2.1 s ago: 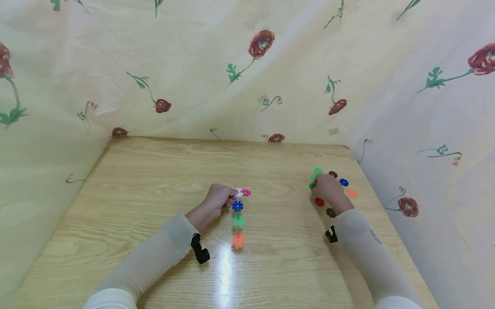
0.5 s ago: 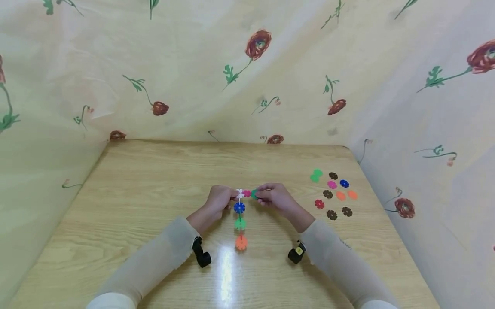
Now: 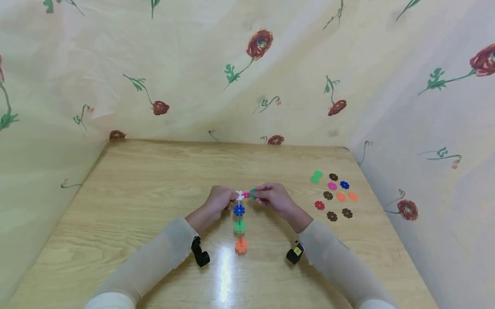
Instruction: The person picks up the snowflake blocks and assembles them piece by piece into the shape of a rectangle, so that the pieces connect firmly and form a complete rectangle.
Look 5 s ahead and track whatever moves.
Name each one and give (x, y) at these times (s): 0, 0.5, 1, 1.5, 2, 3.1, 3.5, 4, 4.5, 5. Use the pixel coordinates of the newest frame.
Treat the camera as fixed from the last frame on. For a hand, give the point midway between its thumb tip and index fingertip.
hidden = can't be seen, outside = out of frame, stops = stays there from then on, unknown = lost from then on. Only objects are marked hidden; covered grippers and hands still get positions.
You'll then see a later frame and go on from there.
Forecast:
red snowflake block: (319, 205) (319, 205) (317, 203) (316, 206) (315, 207) (315, 205) (314, 204) (313, 206) (299, 200) (267, 194)
right hand: (262, 193) (269, 190) (325, 204) (325, 207) (324, 212) (325, 207) (322, 208) (321, 210) (306, 204) (275, 197)

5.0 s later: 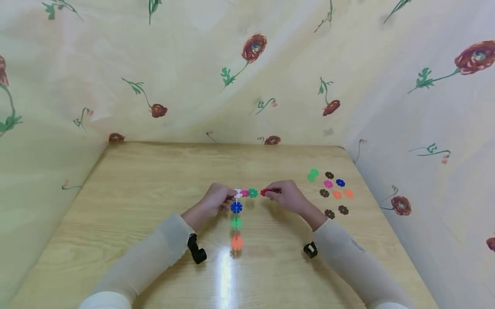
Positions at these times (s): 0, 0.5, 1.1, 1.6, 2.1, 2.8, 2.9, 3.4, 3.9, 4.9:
red snowflake block: (265, 192) (261, 193) (260, 195) (260, 195) (259, 195) (255, 188) stops
brown snowflake block: (329, 214) (329, 214) (329, 214) (329, 214) (329, 214) (327, 212) (327, 212) (302, 201) (270, 187) (262, 187)
right hand: (273, 195) (269, 197) (267, 197) (267, 199) (271, 194) (332, 216) (332, 216) (308, 200) (277, 184) (269, 185)

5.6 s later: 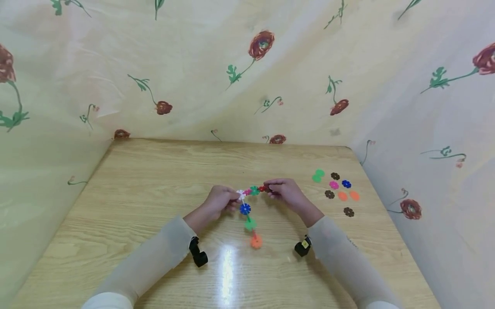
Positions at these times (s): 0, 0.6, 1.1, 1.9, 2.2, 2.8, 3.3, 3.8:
multicolored snowflake block assembly: (246, 211) (256, 223) (255, 235) (252, 234) stops
teal green snowflake block: (254, 191) (248, 202) (240, 217) (237, 218) stops
red snowflake block: (261, 189) (252, 195) (242, 210) (238, 209) stops
brown snowflake block: (268, 187) (255, 189) (243, 203) (238, 201) stops
brown snowflake block: (329, 194) (329, 194) (329, 194) (329, 194) (329, 193) (266, 197) (246, 202) (244, 201)
left hand: (249, 196) (250, 218) (247, 205) stops
right hand: (275, 185) (263, 186) (250, 197) unknown

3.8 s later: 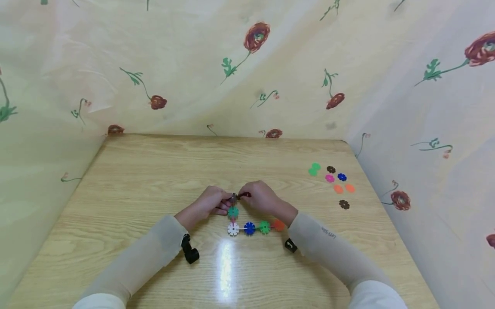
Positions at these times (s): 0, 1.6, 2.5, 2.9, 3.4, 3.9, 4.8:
brown snowflake block: (344, 204) (343, 203) (336, 203) (281, 192) (250, 196) stops
right hand: (248, 198) (356, 204) (344, 203) (290, 190) (259, 194) (257, 195) (254, 196)

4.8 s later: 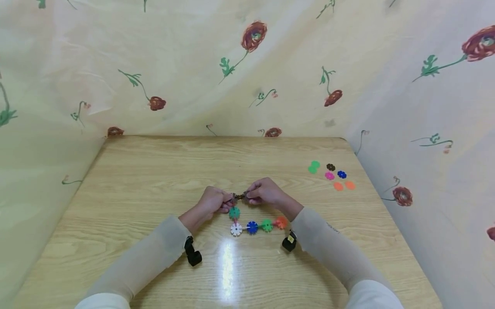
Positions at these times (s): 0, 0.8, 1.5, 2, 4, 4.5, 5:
pink snowflake block: (329, 176) (329, 175) (319, 174) (265, 190) (256, 196) stops
light green snowflake block: (312, 170) (312, 170) (312, 170) (312, 170) hidden (312, 172) (269, 190)
right hand: (255, 195) (339, 174) (323, 176) (271, 193) unknown

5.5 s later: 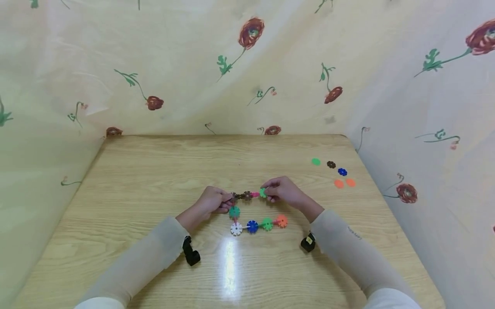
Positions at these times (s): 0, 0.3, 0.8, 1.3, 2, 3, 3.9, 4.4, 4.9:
light green snowflake block: (316, 161) (316, 161) (316, 161) (303, 167) (286, 176) (271, 194) stops
right hand: (270, 190) (269, 190) (268, 191) (317, 160) (292, 180) (279, 196) stops

